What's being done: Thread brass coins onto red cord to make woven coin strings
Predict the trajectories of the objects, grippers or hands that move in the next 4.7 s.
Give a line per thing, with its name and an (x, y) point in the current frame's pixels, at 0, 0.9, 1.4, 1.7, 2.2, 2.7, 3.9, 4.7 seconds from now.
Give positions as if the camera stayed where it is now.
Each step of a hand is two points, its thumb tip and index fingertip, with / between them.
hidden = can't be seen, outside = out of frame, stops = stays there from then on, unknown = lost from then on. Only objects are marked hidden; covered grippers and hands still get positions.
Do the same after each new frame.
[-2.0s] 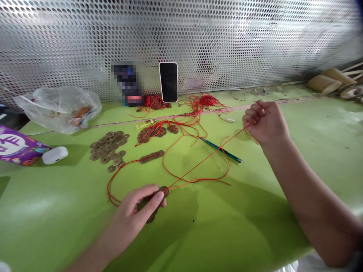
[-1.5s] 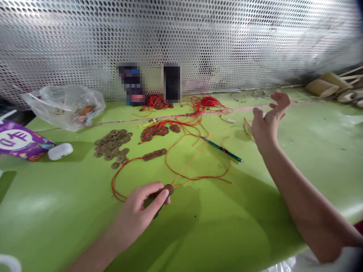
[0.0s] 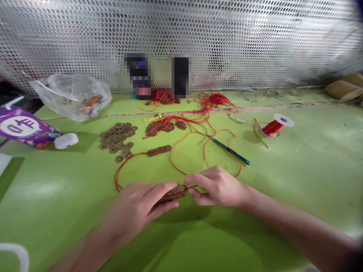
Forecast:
brass coin string on red cord: (174, 194) (176, 193) (176, 193) (175, 191) (177, 187) stops
left hand: (176, 202)/(177, 189) (177, 204)/(174, 188) (175, 200)/(174, 188) (174, 197)/(172, 189) (171, 193)/(173, 184) (169, 191)/(171, 184) (174, 193)/(177, 182) (171, 190)/(174, 186)
right hand: (193, 188)/(185, 185) (190, 191)/(185, 185) (186, 196)/(180, 183) (187, 194)/(182, 182) (189, 189)/(184, 178) stops

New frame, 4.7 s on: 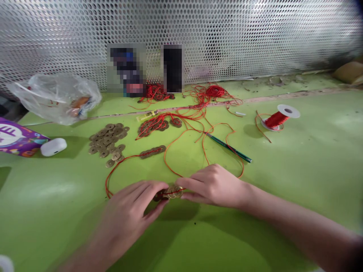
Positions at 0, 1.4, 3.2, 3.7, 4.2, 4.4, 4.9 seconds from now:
brass coin string on red cord: (170, 193) (167, 195) (164, 192) (170, 189) (174, 186) (182, 176) (184, 182)
left hand: (164, 197)/(167, 191) (163, 199)/(167, 193) (155, 33)/(146, 6) unknown
right hand: (183, 195)/(181, 186) (174, 199)/(175, 189) (172, 200)/(176, 187) (180, 193)/(178, 179) (186, 189)/(183, 175) (195, 180)/(192, 167) (198, 185)/(193, 174)

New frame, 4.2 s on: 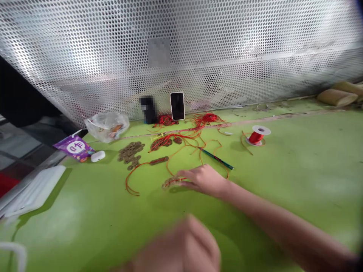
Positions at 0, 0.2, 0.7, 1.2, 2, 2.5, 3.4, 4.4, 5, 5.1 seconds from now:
brass coin string on red cord: (172, 182) (177, 174) (178, 178) (178, 181) (177, 183) (177, 187) (178, 184) stops
left hand: (203, 247)/(211, 237) (177, 183)/(166, 161) (174, 185)/(174, 171) (173, 186)/(175, 178) (174, 187)/(176, 180) (176, 189)/(177, 185) (175, 188)/(178, 179) (172, 187)/(179, 183) (173, 187)/(176, 180) (174, 189)/(176, 181)
right hand: (180, 185)/(179, 176) (186, 177)/(185, 169) (187, 179)/(186, 175) (188, 182)/(186, 178) (188, 185)/(184, 180) (186, 190)/(183, 186) (188, 186)/(185, 180) (190, 184)/(186, 178) stops

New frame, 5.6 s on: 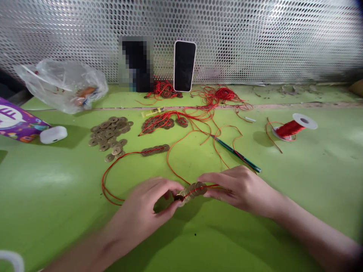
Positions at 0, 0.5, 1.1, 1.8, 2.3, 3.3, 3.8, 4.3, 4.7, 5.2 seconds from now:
brass coin string on red cord: (189, 192) (189, 196) (187, 197) (189, 197) (188, 198) (192, 196) (193, 193) (190, 198) (187, 205) (181, 217)
left hand: (177, 199)/(182, 195) (175, 198)/(183, 198) (175, 196)/(183, 196) (176, 196)/(182, 199) (187, 212)/(187, 199) (182, 202)/(185, 192) (180, 200)/(189, 199) (182, 207)/(187, 190) (186, 212)/(188, 200) (193, 226)/(189, 209)
right hand: (207, 193)/(198, 183) (205, 196)/(196, 185) (204, 195)/(197, 188) (204, 197)/(201, 189) (204, 199)/(201, 192) (207, 198)/(211, 205) (206, 192)/(209, 202) (204, 200)/(208, 209) (201, 207)/(205, 217) (196, 220)/(203, 229)

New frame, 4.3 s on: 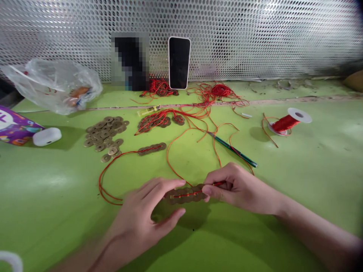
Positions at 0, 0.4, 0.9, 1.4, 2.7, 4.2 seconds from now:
brass coin string on red cord: (187, 195) (184, 202) (178, 214) (180, 211) (181, 210) (178, 204)
left hand: (179, 205)/(184, 187) (183, 209)/(185, 198) (190, 222)/(186, 206) (187, 217)/(189, 206) (183, 213)/(190, 205) (183, 207)/(186, 202)
right hand: (201, 196)/(205, 205) (198, 204)/(202, 213) (193, 216)/(200, 225) (193, 214)/(200, 223) (195, 217)/(199, 226) (194, 206)/(190, 209)

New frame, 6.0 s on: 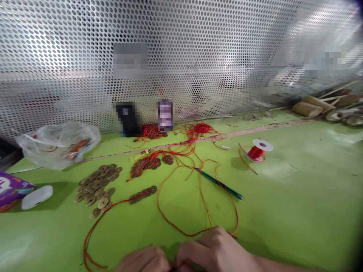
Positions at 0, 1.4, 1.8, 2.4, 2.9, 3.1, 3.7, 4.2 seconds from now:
right hand: (180, 270)/(179, 270) outside outside (188, 252)/(186, 248) (191, 252)/(189, 246) (195, 257)/(189, 252) (186, 269)/(183, 271) outside

